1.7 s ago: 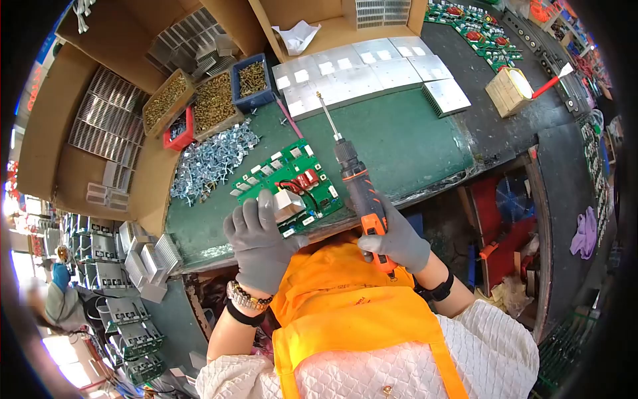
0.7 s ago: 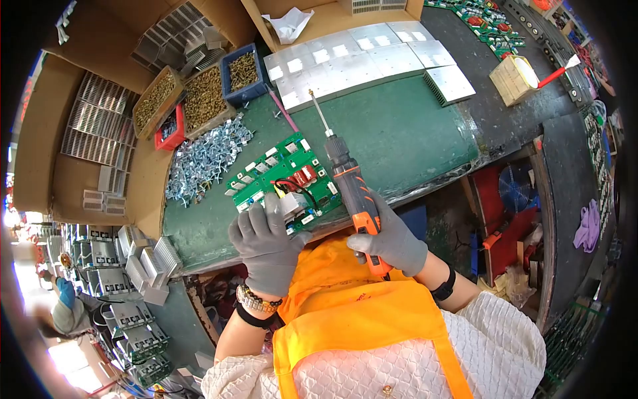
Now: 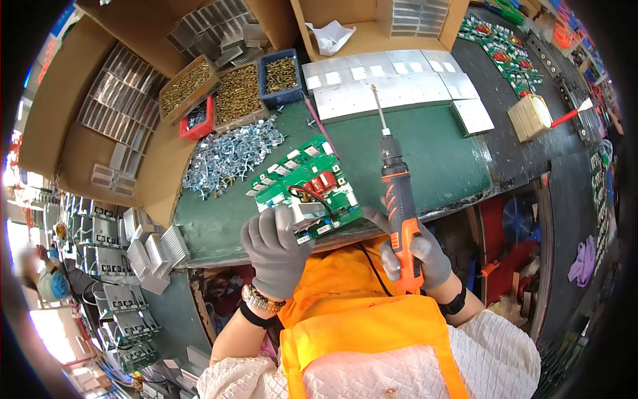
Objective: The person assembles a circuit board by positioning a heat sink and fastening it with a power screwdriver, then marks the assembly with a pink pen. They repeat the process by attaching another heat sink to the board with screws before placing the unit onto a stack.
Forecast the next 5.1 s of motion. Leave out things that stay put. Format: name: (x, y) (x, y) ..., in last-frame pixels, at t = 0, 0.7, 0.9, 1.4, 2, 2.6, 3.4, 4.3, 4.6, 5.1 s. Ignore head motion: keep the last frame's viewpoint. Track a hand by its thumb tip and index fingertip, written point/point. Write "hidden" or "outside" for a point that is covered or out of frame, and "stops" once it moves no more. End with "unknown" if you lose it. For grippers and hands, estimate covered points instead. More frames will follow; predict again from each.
green circuit board: (307, 190) (280, 186) (254, 167) (248, 164) (249, 164) (266, 178) stops
large aluminum heat sink: (305, 212) (257, 174) (235, 138) (232, 133) (233, 132) (249, 146) (236, 154) stops
orange and gray power screwdriver: (400, 199) (398, 199) (379, 238) (338, 232) (325, 241) (358, 172) (317, 121) (301, 123) (303, 127) (306, 131)
left hand: (304, 235)/(285, 207) (258, 212)/(238, 145) (235, 188)/(234, 136) (229, 177)/(229, 136) (228, 174)/(229, 133) (251, 192)/(248, 136) (255, 102)/(254, 97) (202, 45)/(215, 46) (207, 37)/(212, 49) (210, 46)/(221, 53)
right hand: (416, 245)/(384, 206) (403, 259)/(388, 211) (385, 296)/(381, 234) (343, 284)/(347, 224) (332, 296)/(327, 247) (343, 250)/(357, 175) (305, 193)/(316, 135) (303, 190)/(311, 128) (304, 190)/(311, 127) (308, 198)/(314, 133)

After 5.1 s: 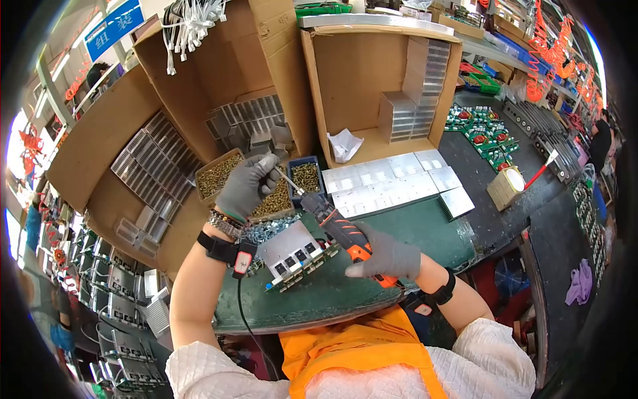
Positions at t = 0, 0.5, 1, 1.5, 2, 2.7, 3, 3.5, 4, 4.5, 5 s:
green circuit board: (304, 268) (306, 268) (299, 256) (299, 257) (298, 260) (300, 260) (301, 260) (301, 258) (301, 260) (299, 265) (291, 280)
large aluminum heat sink: (286, 245) (294, 242) (288, 229) (290, 228) (289, 232) (291, 230) (289, 230) (291, 229) (290, 231) (285, 238) (276, 255)
orange and gray power screwdriver: (343, 231) (348, 244) (344, 328) (335, 330) (328, 333) (328, 336) (327, 337) (328, 338) (328, 338) (333, 337) (346, 250)
left hand: (270, 157)/(277, 164) (292, 275)/(289, 224) (289, 257)/(289, 234) (290, 257)/(289, 235) (291, 257)/(291, 241) (293, 258)/(289, 234) (291, 253)/(286, 235) (293, 257)/(287, 231) (294, 260)/(289, 234) (292, 258)/(291, 248) (279, 288)/(271, 241)
right hand: (348, 275)/(345, 232) (342, 292)/(353, 242) (353, 366)/(351, 324) (353, 365)/(339, 343) (336, 372)/(332, 346) (334, 374)/(331, 346) (333, 376)/(332, 352) unknown

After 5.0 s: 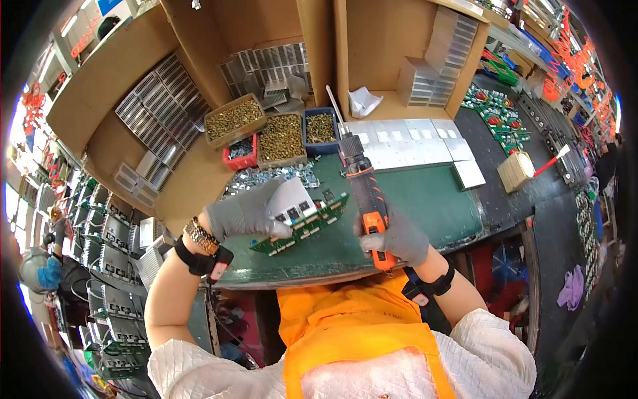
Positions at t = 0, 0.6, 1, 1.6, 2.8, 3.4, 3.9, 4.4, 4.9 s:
green circuit board: (303, 225) (297, 219) (298, 214) (290, 218) (287, 238) (287, 238) (287, 238) (301, 222) (295, 242)
large aluminum heat sink: (289, 198) (284, 192) (297, 183) (273, 189) (276, 210) (276, 210) (276, 210) (281, 203) (276, 216)
orange and gray power screwdriver: (367, 195) (359, 192) (357, 202) (341, 189) (333, 215) (333, 217) (336, 216) (339, 197) (350, 203)
left hand: (290, 232)/(284, 183) (288, 150)/(289, 144) (287, 140)/(284, 138) (252, 202)/(255, 204) (243, 117)/(257, 124) (256, 127)/(263, 131) (280, 200)/(268, 146) (290, 240)/(268, 172) (172, 158)/(167, 157)
right hand: (362, 243)/(358, 204) (359, 240)/(346, 200) (351, 247)/(342, 200) (341, 239)/(331, 189) (343, 266)/(331, 214) (344, 267)/(335, 217) (344, 268)/(337, 222) (343, 251)/(332, 204) (345, 252)/(341, 211)

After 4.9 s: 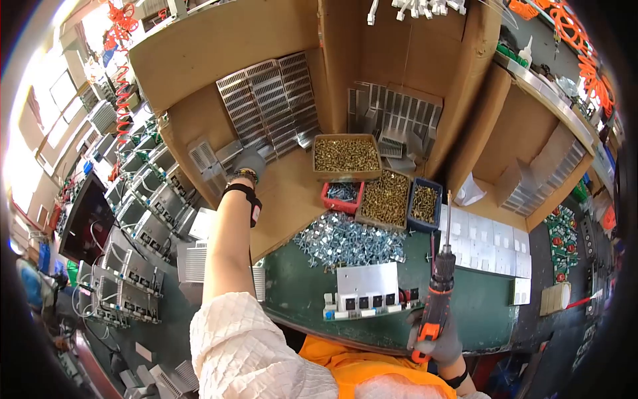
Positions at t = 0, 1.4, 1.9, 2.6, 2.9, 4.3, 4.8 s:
green circuit board: (373, 310) (373, 310) (373, 310) (376, 321) (378, 316) (369, 297) (378, 301)
large aluminum heat sink: (367, 280) (367, 280) (367, 280) (369, 290) (372, 289) (355, 265) (360, 271)
orange and gray power screwdriver: (437, 302) (438, 307) (437, 308) (440, 307) (443, 302) (424, 360) (420, 363)
small aluminum heat sink: hidden (397, 204) (404, 243) (410, 285) (414, 299) (410, 269) (413, 271)
left hand: (261, 159)/(255, 154) (405, 214)/(397, 178) (422, 270)/(431, 261) (412, 279)/(418, 275) (424, 308)/(416, 274) (402, 295)/(416, 258) (410, 297)/(414, 262)
right hand: (414, 344)/(424, 303) (420, 353)/(421, 304) (419, 356)/(422, 302) (424, 353)/(425, 302) (429, 349)/(424, 301) (415, 396)/(426, 359) outside/(417, 367)

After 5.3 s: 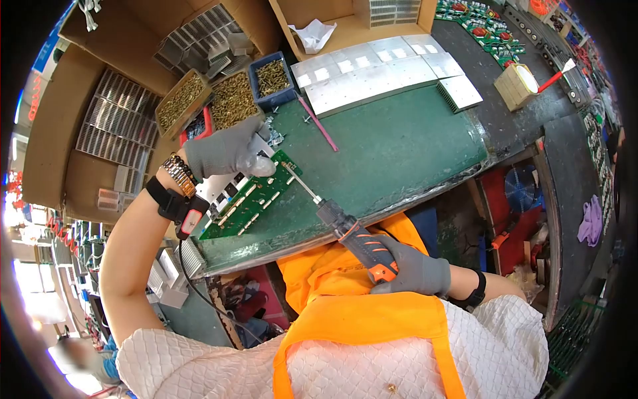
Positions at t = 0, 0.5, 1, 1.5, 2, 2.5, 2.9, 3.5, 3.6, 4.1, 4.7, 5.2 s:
orange and gray power screwdriver: (358, 238) (356, 238) (367, 186) (296, 164) (298, 163) (291, 158) (290, 156) (299, 159) (298, 159) (292, 160) (291, 169) (289, 168)
small aluminum heat sink: (261, 148) (261, 147) (266, 152) (255, 160) stops
left hand: (275, 173)/(269, 131) (274, 174)/(266, 136) (277, 179)/(267, 141) (224, 119)/(226, 101) (234, 108)/(236, 103) (214, 95)/(219, 94) (213, 102)/(216, 95) (192, 83)/(200, 74) (190, 78)/(197, 73) (175, 70)/(191, 83) (179, 78)/(192, 87) (190, 88)/(203, 83)
right hand: (369, 297)/(365, 241) (366, 294)/(363, 242) (373, 261)/(364, 196) (305, 229)/(283, 169) (306, 231)/(287, 171) (299, 225)/(283, 164) (299, 224)/(284, 168) (313, 217)/(297, 176) (313, 212)/(295, 172) (309, 211)/(297, 161) (302, 224)/(289, 162) (298, 225)/(283, 160)

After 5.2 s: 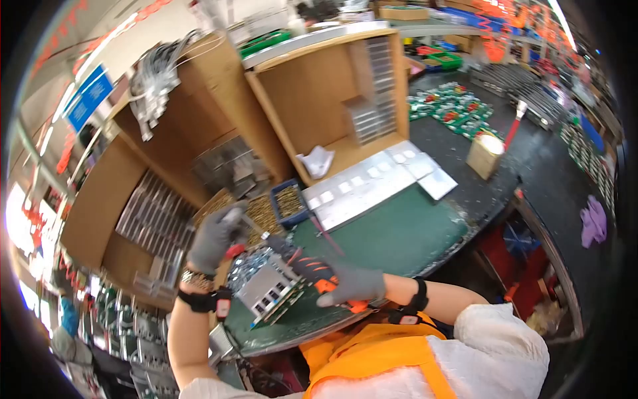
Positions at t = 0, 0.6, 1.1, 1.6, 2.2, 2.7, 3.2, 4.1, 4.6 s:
green circuit board: (280, 302) (280, 297) (279, 293) (279, 294) (295, 303) (290, 298) (322, 309) (326, 314) (321, 322)
large aluminum heat sink: (259, 289) (251, 288) (249, 285) (251, 288) (276, 290) (265, 289) (298, 291) (300, 295) (301, 297)
orange and gray power screwdriver: (310, 270) (367, 310) (358, 316) (353, 321) (383, 309) (387, 311) (418, 229) (382, 230) (382, 230)
small aluminum heat sink: (282, 270) (282, 257) (278, 255) (280, 257) (290, 267) (277, 265) (324, 272) (327, 274) (316, 269)
pink pen: (328, 236) (328, 236) (328, 236) (328, 236) (328, 236) (328, 236) (328, 236) (374, 220) (349, 248)
left hand: (239, 215)/(246, 211) (284, 282)/(284, 242) (281, 278)/(284, 250) (287, 278)/(285, 257) (284, 310)/(270, 258) (281, 309)/(247, 274) (302, 328)/(272, 282) (315, 325)/(268, 292) (317, 327)/(270, 294)
right hand: (319, 306)/(305, 265) (382, 351)/(368, 310) (371, 350)/(364, 313) (367, 354)/(358, 336) (395, 337)/(390, 306) (396, 330)/(392, 300) (377, 248)/(363, 244) (351, 231)/(356, 233) (309, 284)/(314, 287)

